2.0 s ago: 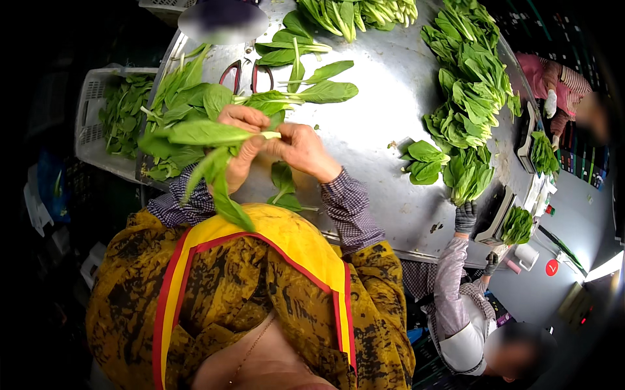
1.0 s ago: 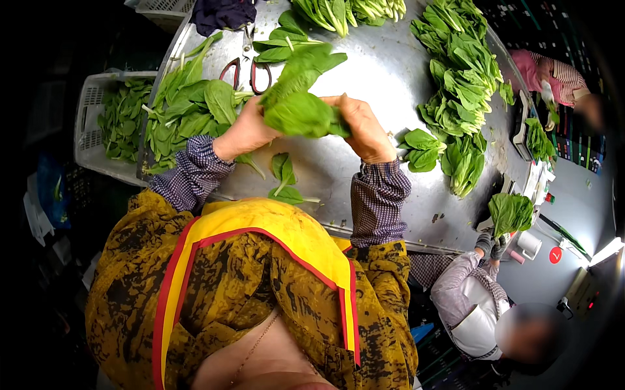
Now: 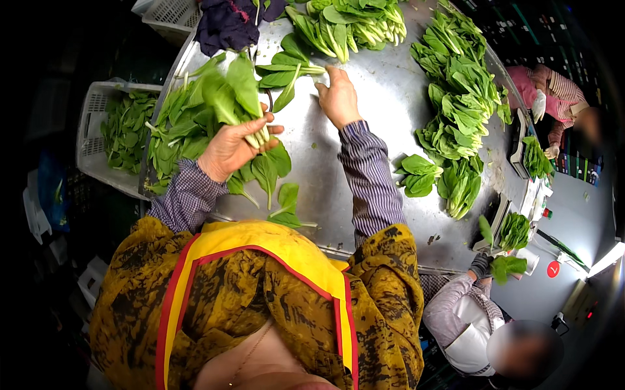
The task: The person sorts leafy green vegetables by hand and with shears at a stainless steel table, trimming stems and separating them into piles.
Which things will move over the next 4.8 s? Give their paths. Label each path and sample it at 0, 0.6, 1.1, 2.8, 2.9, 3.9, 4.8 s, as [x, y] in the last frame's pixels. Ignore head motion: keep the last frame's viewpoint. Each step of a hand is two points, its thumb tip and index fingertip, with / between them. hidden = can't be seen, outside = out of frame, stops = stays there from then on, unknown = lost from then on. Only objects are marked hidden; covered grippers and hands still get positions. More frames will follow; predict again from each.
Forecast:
bunch of bok choy: [232, 102] [251, 115] [286, 120] [428, 228] [431, 232] [364, 166] [410, 219]
leafy bok choy stalk: [288, 70] [334, 100] [304, 130] hidden hidden hidden hidden
left hand: [260, 118]/[268, 107] [277, 125]/[287, 128] [310, 141]/[317, 142] [268, 217]/[289, 199] [267, 214]/[287, 200] [354, 208]/[351, 204] [210, 70]/[204, 55]
right hand: [321, 84]/[327, 72] [325, 138]/[323, 135] [336, 158]/[329, 156] [415, 233]/[430, 237] [415, 232]/[430, 237] [367, 207]/[396, 196] [316, 149]/[338, 125]

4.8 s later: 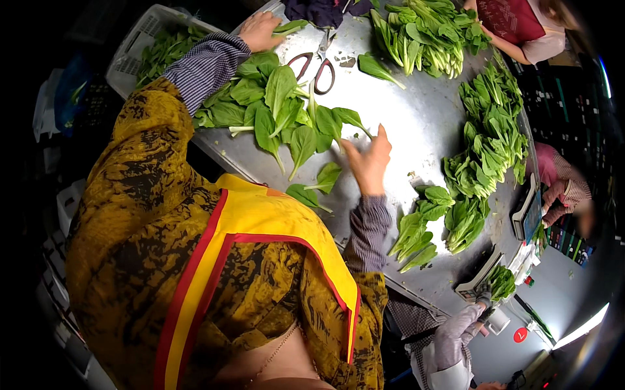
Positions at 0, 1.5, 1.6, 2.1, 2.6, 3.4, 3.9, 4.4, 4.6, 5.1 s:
pile of loose green leaves: [266, 102] [282, 128] [287, 128] [299, 131] [169, 45] [188, 66] stops
pair of loose green leaves: [315, 187] [315, 187] [315, 187] [315, 187] [315, 187] [281, 165] [237, 125] stops
small bok choy bundle: hidden [298, 120] [297, 124] [385, 146] [390, 145] [396, 157] [350, 122] [332, 125] [330, 129] [316, 124]
small cluster of round-leaved bok choy: [434, 202] [434, 202] [434, 202] [434, 202] [434, 202] [434, 202] [434, 202] [431, 198] [440, 167] [398, 152]
left hand: [277, 33]/[277, 18] [283, 132]/[280, 111] [286, 136]/[285, 113] [295, 149]/[293, 107] [168, 55]/[154, 48] [279, 164]/[286, 163] [308, 133]/[314, 117] [341, 148]/[344, 148] [340, 154]/[345, 155] [331, 144]/[333, 148]
right hand: [350, 143]/[379, 128] [318, 130]/[323, 119] [319, 131]/[326, 120] [370, 166]/[368, 160] [369, 168]/[364, 156] [382, 179]/[377, 168] [335, 157]/[345, 146] [440, 208]/[446, 188] [424, 183]/[435, 183] [406, 179]/[405, 175]

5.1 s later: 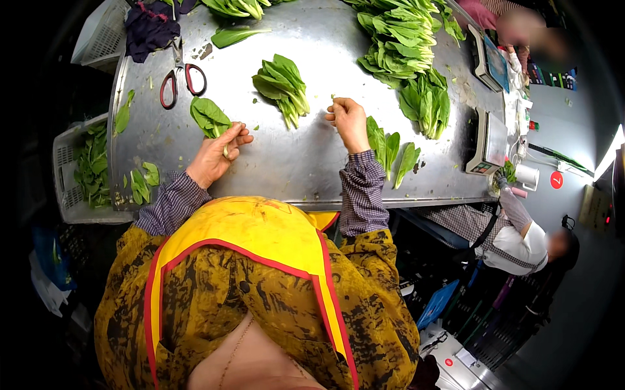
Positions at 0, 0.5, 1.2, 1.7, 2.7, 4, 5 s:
small bok choy bundle: [212, 120] [211, 115] [222, 107] [251, 101] [237, 100] [195, 92] [210, 90]
small cluster of round-leaved bok choy: [282, 88] [282, 88] [282, 88] [282, 88] [282, 88] [283, 100] [302, 55]
left hand: [236, 126]/[243, 127] [238, 122]/[245, 117] [246, 112]/[254, 116] [274, 115]/[279, 117] [240, 118]/[255, 116] [211, 110]/[218, 108] [216, 107]/[225, 107]
right hand: [334, 103]/[333, 100] [321, 103]/[313, 108] [360, 112]/[367, 114] [308, 123]/[310, 128] [278, 146]/[290, 139] [237, 133]/[249, 121] [268, 89]/[274, 83]

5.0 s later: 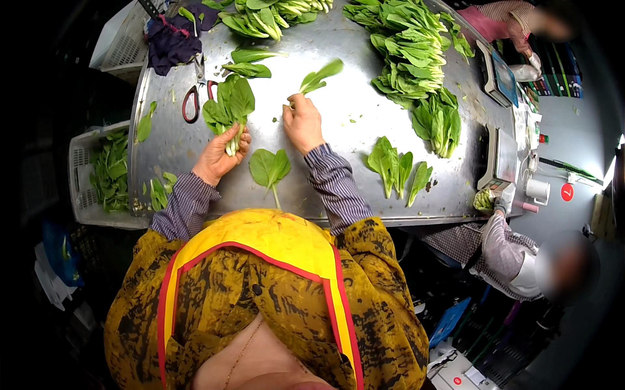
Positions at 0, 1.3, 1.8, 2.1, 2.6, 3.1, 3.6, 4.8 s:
small bok choy bundle: [230, 109] [273, 117] [270, 117] [263, 115] [255, 107] [268, 106] [248, 95] [389, 176]
round long-stemmed leaf: [270, 169] [270, 169] [270, 169] [270, 169] [270, 169] [270, 169] [290, 176] [194, 166]
left hand: [236, 125]/[245, 126] [283, 133]/[294, 132] [280, 130]/[297, 128] [279, 129]/[291, 126] [272, 123]/[279, 117] [278, 124]/[288, 118] [274, 121]/[272, 109] [206, 182]/[202, 173]
right hand: [287, 110]/[292, 104] [312, 140]/[312, 138] [296, 146]/[294, 149] [298, 141]/[296, 147] [288, 149]/[291, 142] [289, 144]/[282, 148] [281, 150]/[282, 152] [388, 163]/[423, 142]

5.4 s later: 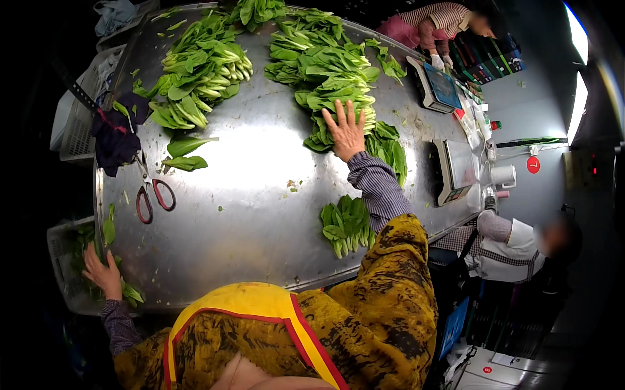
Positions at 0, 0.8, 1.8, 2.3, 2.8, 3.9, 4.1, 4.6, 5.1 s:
large heap of bok choy: [337, 112] [270, 143] [267, 148] stops
broad-leaved bok choy stalk: hidden hidden [203, 200] [197, 197] [201, 195] [188, 207] [182, 209] [193, 206] [183, 209]
leafy bok choy stalk: hidden hidden hidden hidden hidden [274, 154] [254, 165] [219, 186] [205, 189]
left hand: [103, 253]/[91, 243] [153, 230]/[142, 215] [212, 220]/[221, 216] [215, 216]/[213, 216] [216, 219]/[217, 215] [212, 221]/[217, 218] [209, 218]/[213, 216] [218, 213]/[220, 212] [211, 210]/[215, 210]
right hand: [343, 134]/[325, 111] [253, 162]/[255, 128] [225, 228]/[225, 228] [227, 228]/[219, 238] [220, 231]/[218, 237] [284, 181]/[289, 173] [271, 187]/[279, 183] [229, 220]/[231, 217] [225, 211]/[223, 213]

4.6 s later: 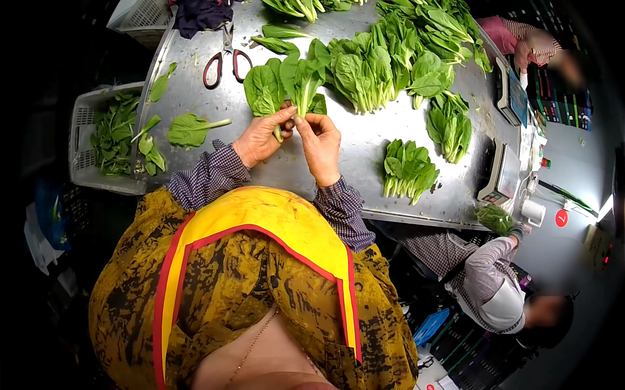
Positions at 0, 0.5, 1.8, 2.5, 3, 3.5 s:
broad-leaved bok choy stalk: [265, 93] [251, 93] [266, 97] [260, 97] [257, 83] [257, 87]
leafy bok choy stalk: [304, 83] [286, 80] [278, 80] [279, 96] [262, 81] [260, 87]
left hand: [291, 109]/[292, 109] [283, 104]/[287, 105] [283, 103]/[285, 105] [294, 119]/[293, 113] [270, 109]/[273, 110] [275, 102]/[279, 106]
right hand: [300, 120]/[302, 118] [300, 109]/[296, 112] [297, 118]/[300, 118] [314, 115]/[301, 118] [326, 136]/[339, 131] [322, 135]/[331, 133]

